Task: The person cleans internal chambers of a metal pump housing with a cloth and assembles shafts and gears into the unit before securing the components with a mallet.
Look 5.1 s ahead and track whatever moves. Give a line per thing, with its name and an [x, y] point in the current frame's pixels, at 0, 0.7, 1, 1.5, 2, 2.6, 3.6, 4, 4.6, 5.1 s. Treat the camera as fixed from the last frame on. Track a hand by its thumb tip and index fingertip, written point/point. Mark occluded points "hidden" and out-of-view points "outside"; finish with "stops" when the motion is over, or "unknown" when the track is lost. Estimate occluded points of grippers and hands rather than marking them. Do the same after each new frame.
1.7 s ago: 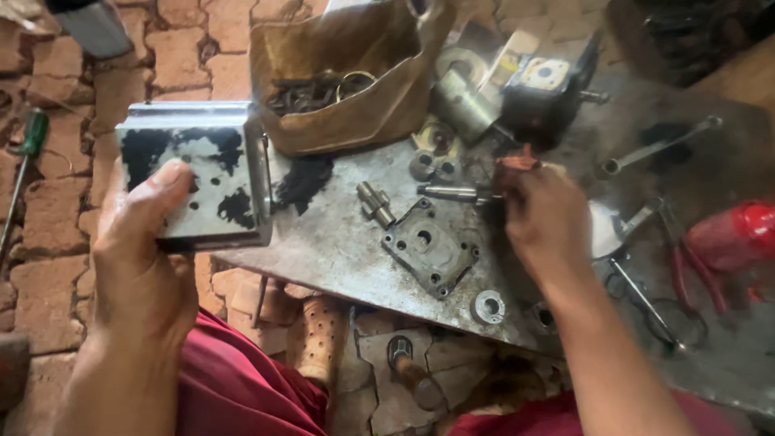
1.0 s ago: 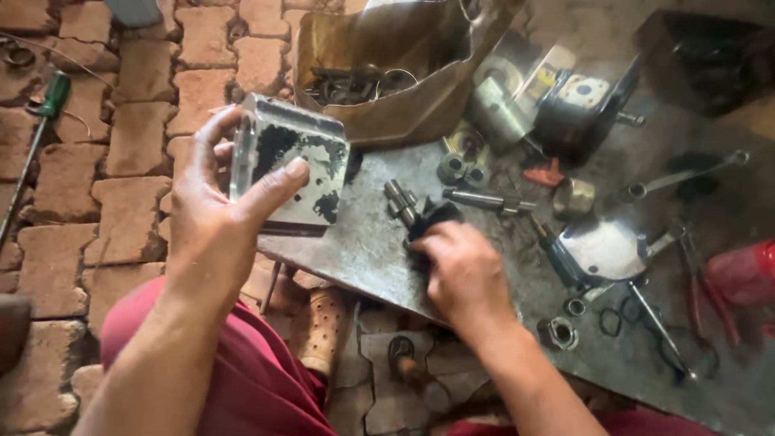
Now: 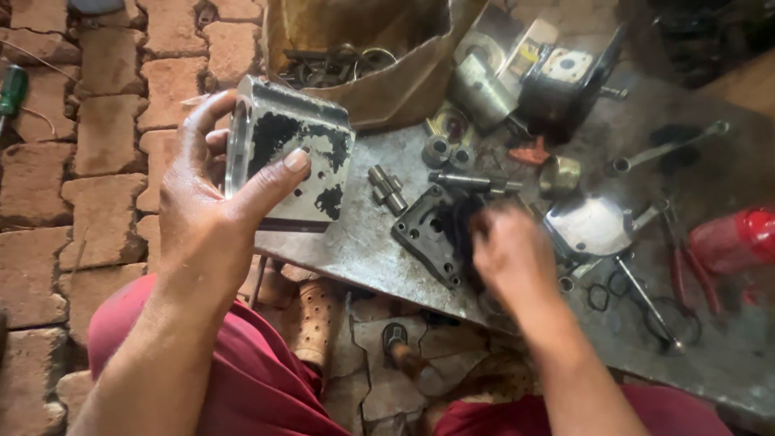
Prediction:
metal pump housing: [288, 157] [312, 166] [313, 168] [313, 164] [321, 164] [368, 181] [376, 252] [371, 249] [396, 274] [391, 264]
dark cleaning cloth: [464, 230] [464, 255] [467, 242] [456, 248] [484, 243] [518, 237] stops
square metal cover plate: [430, 235] [442, 237] [445, 241] [447, 237] [452, 239] [485, 267] stops
round silver bushing: [492, 304] [492, 304] [492, 304] [492, 304] [492, 304] [492, 304] [492, 304] [496, 300] [568, 295] [562, 272]
left hand: [296, 164]/[243, 100] [320, 168]/[264, 106] [318, 170]/[267, 110] [318, 168]/[264, 111] [327, 164]/[271, 105] [304, 153]/[355, 147] [286, 214]/[345, 179] [291, 222]/[353, 188] [317, 243]/[356, 232] [315, 237]/[354, 231]
right hand: [481, 237]/[478, 224] [472, 261]/[466, 243] [496, 243]/[489, 228] [466, 278]/[460, 263] [447, 281]/[458, 203] [476, 285]/[485, 239] [529, 282]/[552, 244] [477, 324]/[499, 266] [586, 314]/[556, 255] [517, 275]/[541, 239]

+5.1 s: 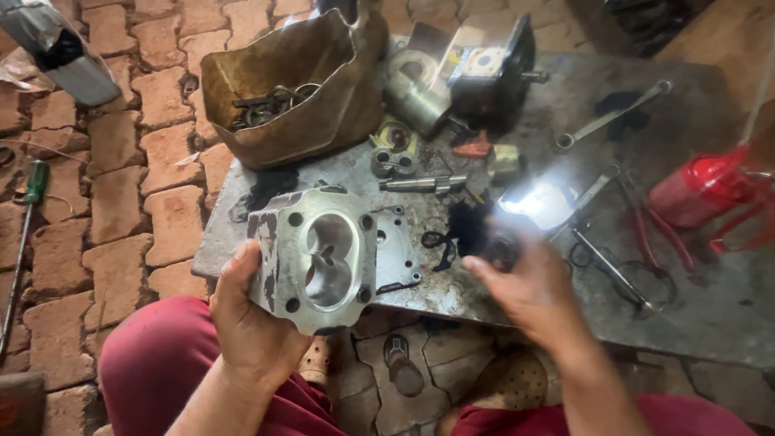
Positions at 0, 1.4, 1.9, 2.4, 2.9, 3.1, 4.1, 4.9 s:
metal pump housing: [315, 260] [287, 242] [297, 235] [294, 252] stops
dark cleaning cloth: [470, 228] [533, 247] [536, 228] [469, 254] [460, 253] [458, 279] [447, 275] [431, 283]
round silver bushing: [500, 249] [527, 204] [535, 196] [527, 222] [500, 241] [488, 250] [413, 270] [409, 280]
left hand: [246, 247]/[281, 238] [280, 247]/[249, 207] [329, 258]/[267, 193] [437, 278]/[418, 200] [465, 274]/[468, 208] [475, 313]/[464, 204] [440, 286]/[428, 249] [421, 286]/[411, 251]
right hand: [460, 259]/[481, 223] [545, 208]/[563, 192] [550, 209]/[560, 181] [499, 232]/[486, 209] [489, 232]/[464, 223] [469, 251]/[453, 234] [469, 284]/[450, 259] [425, 293]/[435, 279]

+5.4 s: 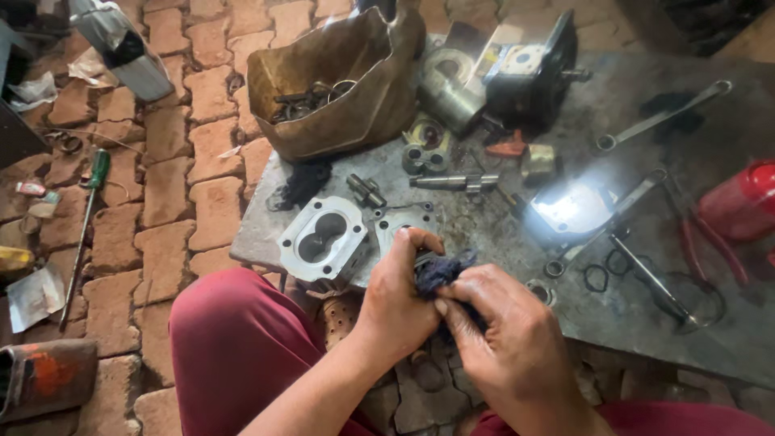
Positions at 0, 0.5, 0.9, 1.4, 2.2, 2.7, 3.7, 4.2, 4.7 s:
dark cleaning cloth: [443, 272] [460, 248] [454, 262] [441, 271] [433, 281] [447, 285] [486, 261] [459, 257] [446, 254]
round silver bushing: [423, 260] [433, 273] [431, 276] [423, 267] hidden hidden [409, 267] [422, 256] [419, 264]
left hand: [445, 290]/[432, 246] [443, 284]/[431, 249] [445, 295]/[433, 251] [448, 294]/[434, 249] [452, 306]/[438, 252] [454, 310]/[440, 262] [442, 292]/[431, 254] [396, 235]/[426, 242] [390, 234]/[423, 242]
right hand: [448, 309]/[449, 294] [457, 276]/[464, 252] [472, 294]/[464, 268] [452, 307]/[460, 290] [440, 318]/[444, 302] [487, 305]/[475, 279] [510, 281]/[507, 259] [457, 242]/[464, 236] [439, 238]/[457, 232]

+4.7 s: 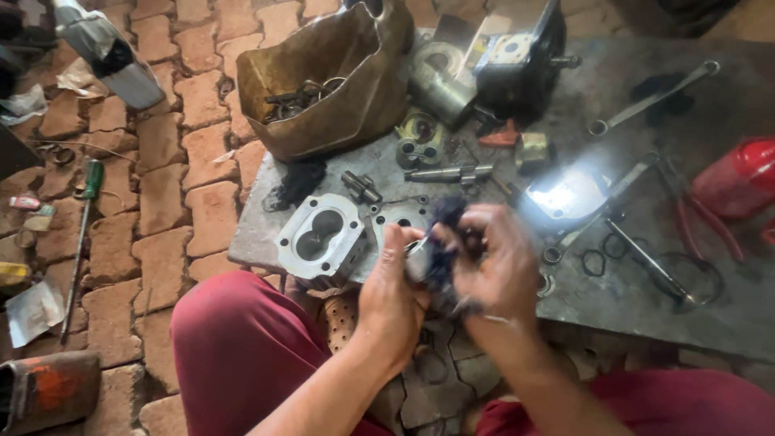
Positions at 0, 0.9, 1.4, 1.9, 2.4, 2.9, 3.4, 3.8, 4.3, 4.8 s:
dark cleaning cloth: [444, 248] [429, 276] [439, 306] [438, 289] [439, 295] [429, 311] [449, 279] [429, 271] [422, 264] [431, 262]
round silver bushing: [419, 259] [413, 275] [408, 286] hidden hidden hidden [420, 304] [404, 278] [405, 269] [405, 260]
left hand: [389, 231]/[422, 237] [393, 252]/[420, 276] [361, 244]/[411, 241] [403, 293]/[406, 263] [409, 315]/[416, 221] [365, 241]/[413, 229] [371, 225]/[425, 244] [373, 220]/[411, 245] [393, 228]/[419, 243] [382, 222]/[404, 237]
right hand: [437, 232]/[455, 226] [416, 274]/[427, 260] [443, 299]/[435, 271] [433, 286]/[441, 258] [430, 293]/[431, 270] [439, 318]/[427, 298] [440, 285]/[442, 269] [414, 295]/[421, 264] [427, 299]/[419, 270] [433, 305]/[433, 281]

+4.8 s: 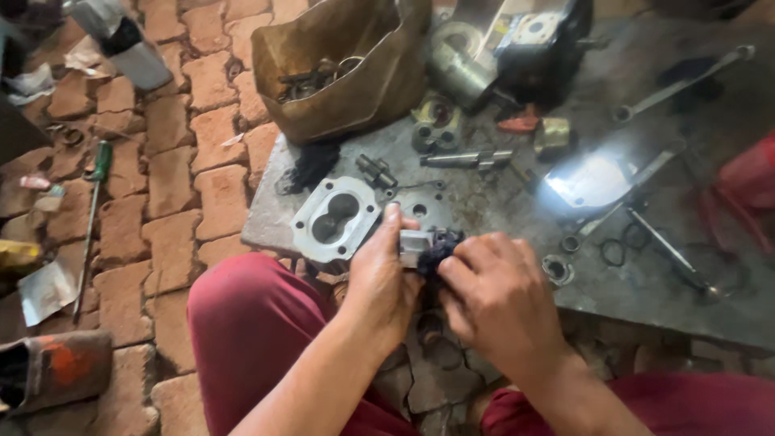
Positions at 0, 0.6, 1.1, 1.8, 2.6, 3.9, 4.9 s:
dark cleaning cloth: [442, 251] [554, 208] [590, 187] [541, 274] [508, 264] [520, 233] [537, 223]
round silver bushing: [414, 248] [422, 242] [426, 248] [437, 261] [469, 279] [468, 284] [450, 280]
round silver bushing: [557, 269] [557, 269] [557, 269] hidden hidden [504, 270] [482, 254]
left hand: [391, 209]/[413, 224] [425, 229]/[423, 222] [425, 234]/[426, 223] [468, 264]/[455, 248] [503, 282]/[499, 238] [484, 294]/[486, 251] [482, 285]/[467, 251]
right hand: [443, 294]/[445, 270] [536, 219]/[556, 202] [592, 194]/[615, 175] [537, 287]/[550, 264] [513, 276]/[512, 252] [507, 233]/[509, 225] [512, 232]/[499, 204]

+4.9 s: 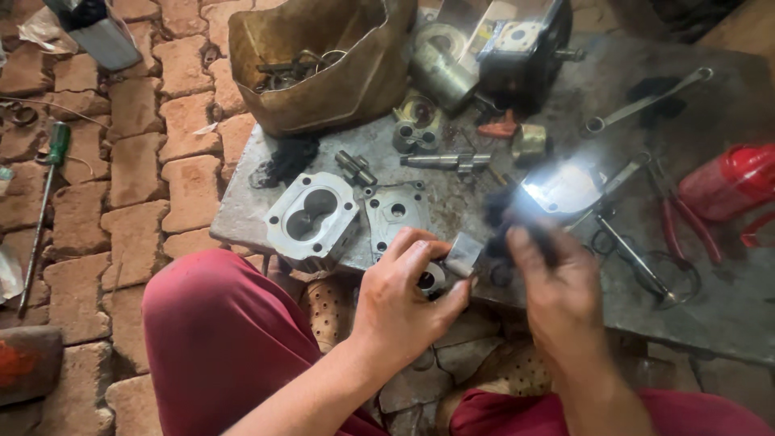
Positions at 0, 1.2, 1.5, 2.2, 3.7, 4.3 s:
dark cleaning cloth: [518, 225] [519, 220] [465, 235] [488, 214] [467, 259] [501, 234]
round silver bushing: [430, 280] [429, 281] [418, 269] [432, 292] hidden [407, 258]
round silver bushing: [464, 254] [475, 256] [478, 264] [488, 282] [432, 259] [441, 237]
left hand: [461, 285]/[448, 251] [464, 284]/[461, 241] [456, 277]/[453, 248] [471, 306]/[475, 264] [450, 264]/[454, 244] [448, 256]/[442, 245]
right hand: [494, 233]/[481, 205] [532, 209]/[501, 207] [475, 250]/[460, 230] [507, 217]/[490, 204] [478, 262]/[467, 224] [475, 247]/[495, 221]

